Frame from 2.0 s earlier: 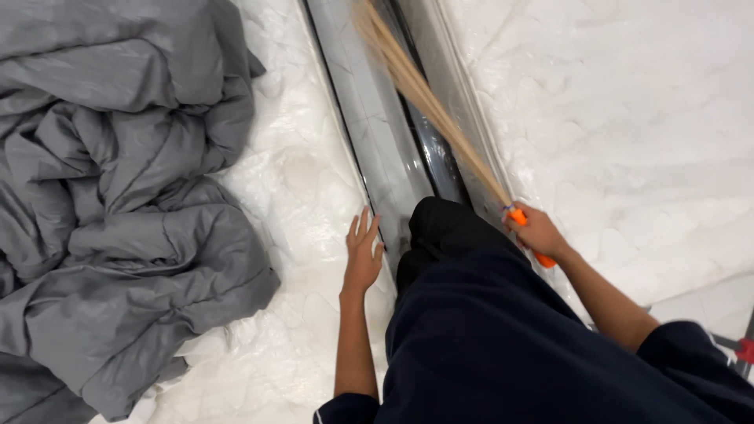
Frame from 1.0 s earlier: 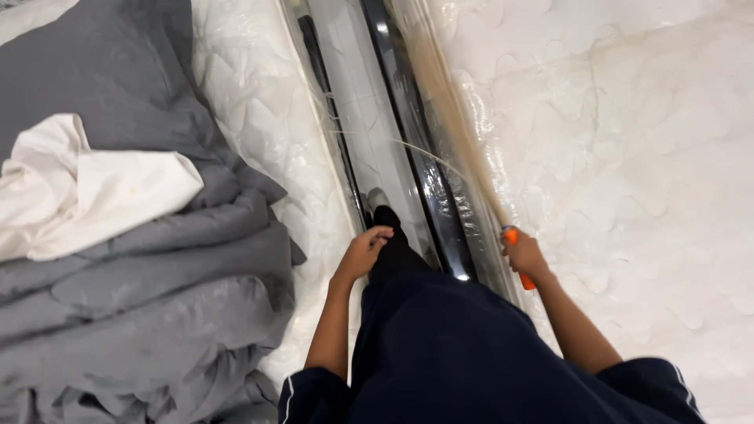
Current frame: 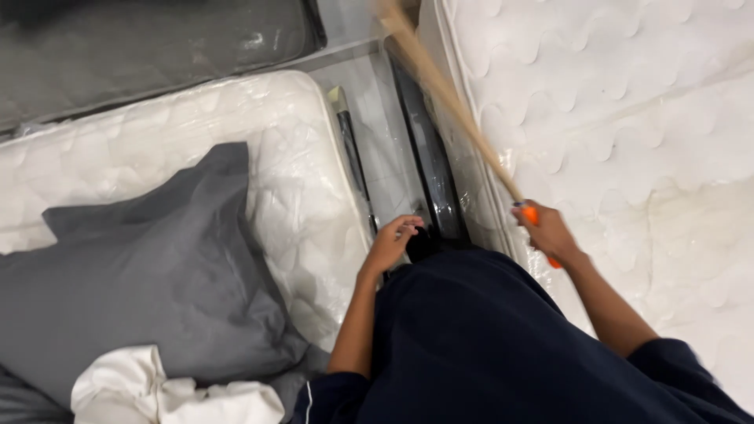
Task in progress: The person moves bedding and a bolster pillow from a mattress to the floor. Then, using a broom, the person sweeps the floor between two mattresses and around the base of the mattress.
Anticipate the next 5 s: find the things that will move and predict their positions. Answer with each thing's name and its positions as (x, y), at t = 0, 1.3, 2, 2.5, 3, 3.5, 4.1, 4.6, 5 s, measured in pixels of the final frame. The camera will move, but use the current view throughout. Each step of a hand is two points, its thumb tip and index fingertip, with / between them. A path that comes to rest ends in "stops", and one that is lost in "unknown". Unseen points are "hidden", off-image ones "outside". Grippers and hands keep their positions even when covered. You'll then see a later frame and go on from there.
stick broom with orange handle: (469, 127) (405, 108) (442, 100) (471, 142) (448, 159) (444, 129) (484, 123) (500, 123) (492, 133)
left hand: (411, 226)/(418, 218) (374, 138)/(386, 136) (375, 166)/(385, 161) (397, 215)/(406, 209) (397, 196)/(405, 189) (382, 188)/(391, 181) (375, 198)/(385, 192) (380, 204)/(388, 200) (410, 212)/(416, 207)
right hand: (512, 211)/(515, 206) (441, 169)/(449, 175) (465, 178)/(464, 189) (491, 202)/(497, 216) (464, 208)/(471, 222) (465, 194)/(470, 210) (495, 204)/(500, 214) (517, 214)/(524, 220) (510, 221)/(512, 226)

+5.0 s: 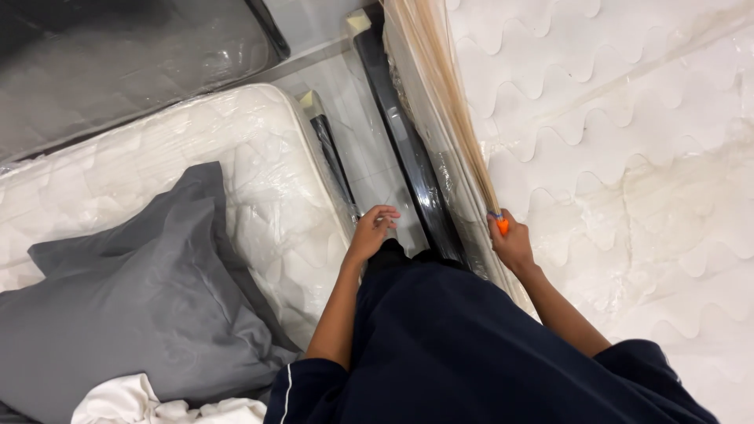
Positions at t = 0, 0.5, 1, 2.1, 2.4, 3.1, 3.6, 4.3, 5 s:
stick broom with orange handle: (463, 132) (412, 131) (594, 114) (516, 158) (550, 107) (462, 107) (421, 101) (423, 128) (435, 149)
left hand: (389, 217)/(395, 211) (448, 153)/(456, 176) (449, 203)/(448, 197) (368, 223)/(375, 219) (370, 206)/(369, 198) (341, 129)/(343, 123) (333, 119)/(336, 114) (320, 136)/(324, 133) (343, 157)/(348, 153)
right hand: (487, 217)/(490, 221) (458, 238)/(480, 208) (551, 177)/(552, 183) (534, 207)/(543, 208) (538, 196)/(547, 194) (490, 174)/(502, 169) (458, 158)/(471, 155) (428, 158)/(437, 164) (447, 188)/(453, 197)

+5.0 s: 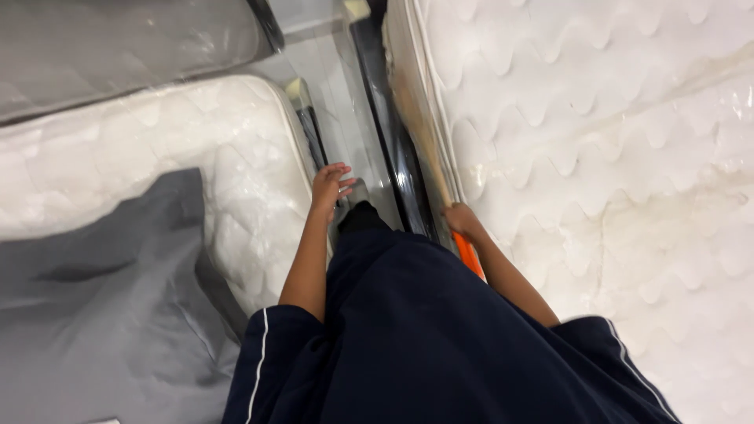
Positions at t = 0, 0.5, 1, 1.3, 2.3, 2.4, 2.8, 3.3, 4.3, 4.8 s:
stick broom with orange handle: (434, 167) (415, 201) (461, 201) (455, 223) (452, 268) (442, 284) (458, 274) (476, 306) (478, 314) (457, 295)
left hand: (339, 170)/(344, 165) (354, 228)/(360, 222) (351, 245)/(356, 237) (350, 252)/(356, 245) (371, 268)/(377, 263) (378, 273)/(384, 268) (392, 312)/(397, 308) (411, 345)/(411, 329) (379, 320)/(372, 296) (378, 329)/(368, 307)
right hand: (442, 209)/(446, 218) (455, 258)/(464, 252) (473, 253)/(484, 251) (463, 268)/(476, 268) (468, 319)/(481, 316) (466, 327)/(478, 324) (471, 332)/(478, 331) (493, 355)/(498, 350) (494, 345)/(496, 342) (486, 348)/(493, 341)

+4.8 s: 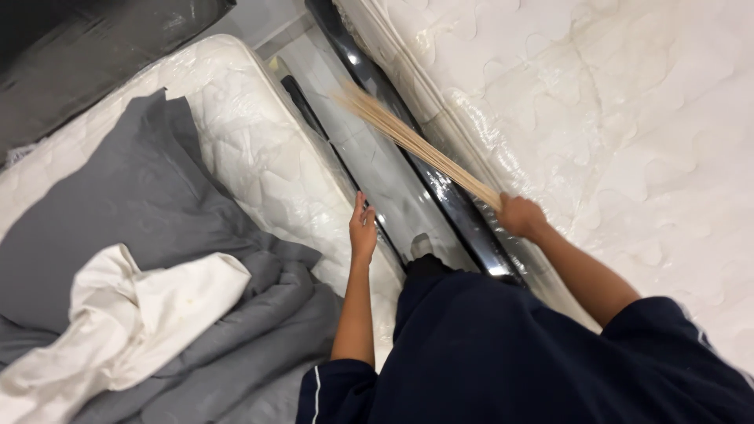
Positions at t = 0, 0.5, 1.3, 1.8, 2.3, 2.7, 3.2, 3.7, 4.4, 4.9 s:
stick broom with orange handle: (450, 170) (495, 207) (484, 233) (481, 228) (509, 249) (530, 254) (506, 284) (553, 301) (559, 291) (543, 305)
left hand: (372, 209)/(359, 192) (420, 234)/(405, 216) (437, 278)/(419, 259) (429, 298)/(418, 278) (426, 296)/(415, 277) (442, 296)/(432, 277) (471, 308)/(458, 290) (520, 373)/(503, 349) (511, 401)/(493, 376) (491, 379)/(475, 355)
right hand: (496, 211)/(506, 208) (521, 234)/(530, 233) (528, 269)/(536, 259) (527, 280)/(535, 269) (542, 292)/(553, 291) (561, 297)/(571, 294) (561, 339)/(565, 328) (578, 340)/(586, 336) (596, 338)/(601, 338) (571, 343)/(580, 344)

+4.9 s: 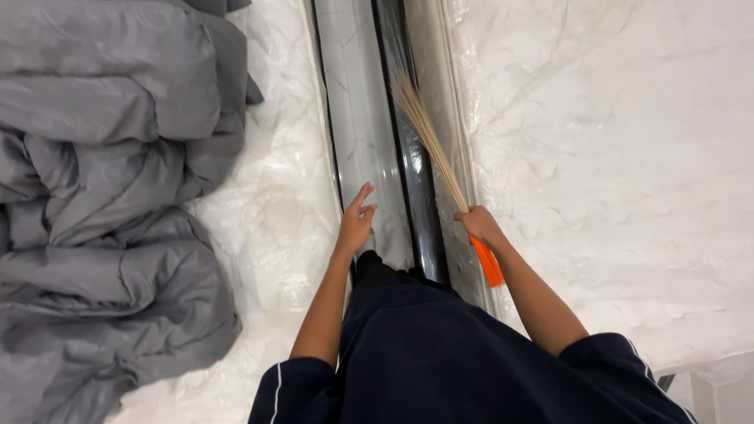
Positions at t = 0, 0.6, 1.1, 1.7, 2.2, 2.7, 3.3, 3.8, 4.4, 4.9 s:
stick broom with orange handle: (447, 177) (438, 166) (405, 79) (428, 48) (422, 56) (430, 139) (446, 190) (452, 207) (474, 261) (464, 290)
left hand: (373, 206)/(367, 182) (338, 182)/(333, 162) (354, 116)/(348, 95) (367, 95)/(359, 77) (367, 81)/(363, 59) (363, 124)/(359, 100) (352, 177)/(351, 150) (393, 209)/(392, 185) (412, 285)/(410, 258) (415, 320)/(414, 292)
right hand: (455, 216)/(462, 224) (446, 197)/(445, 203) (425, 127)/(433, 133) (428, 87)/(434, 99) (426, 97)/(435, 107) (435, 160)/(442, 170) (440, 207)/(447, 213) (455, 239)/(463, 248) (469, 286)/(475, 293) (459, 313)/(464, 321)

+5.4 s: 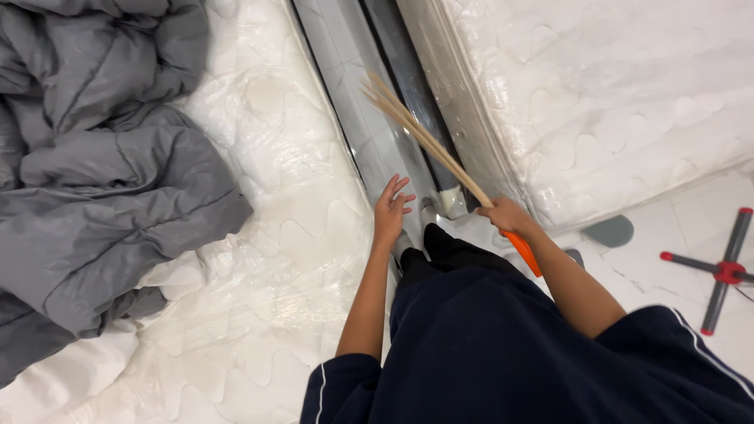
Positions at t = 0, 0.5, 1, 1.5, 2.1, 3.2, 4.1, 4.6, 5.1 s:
stick broom with orange handle: (459, 174) (502, 204) (523, 223) (488, 213) (547, 230) (625, 271) (711, 332) (639, 376) (658, 297)
left hand: (401, 195)/(397, 174) (416, 199)/(411, 177) (454, 213)/(445, 193) (458, 226)/(461, 215) (452, 240)/(460, 233) (467, 248)/(475, 244) (555, 229)/(563, 227) (581, 199)/(589, 198) (646, 261)/(652, 245)
right hand: (478, 209)/(489, 218) (506, 232)/(520, 241) (530, 253)/(538, 257) (570, 267)/(573, 254) (586, 290)/(598, 289) (601, 331)/(611, 334) (670, 395)/(675, 396) outside (645, 331)/(641, 327)

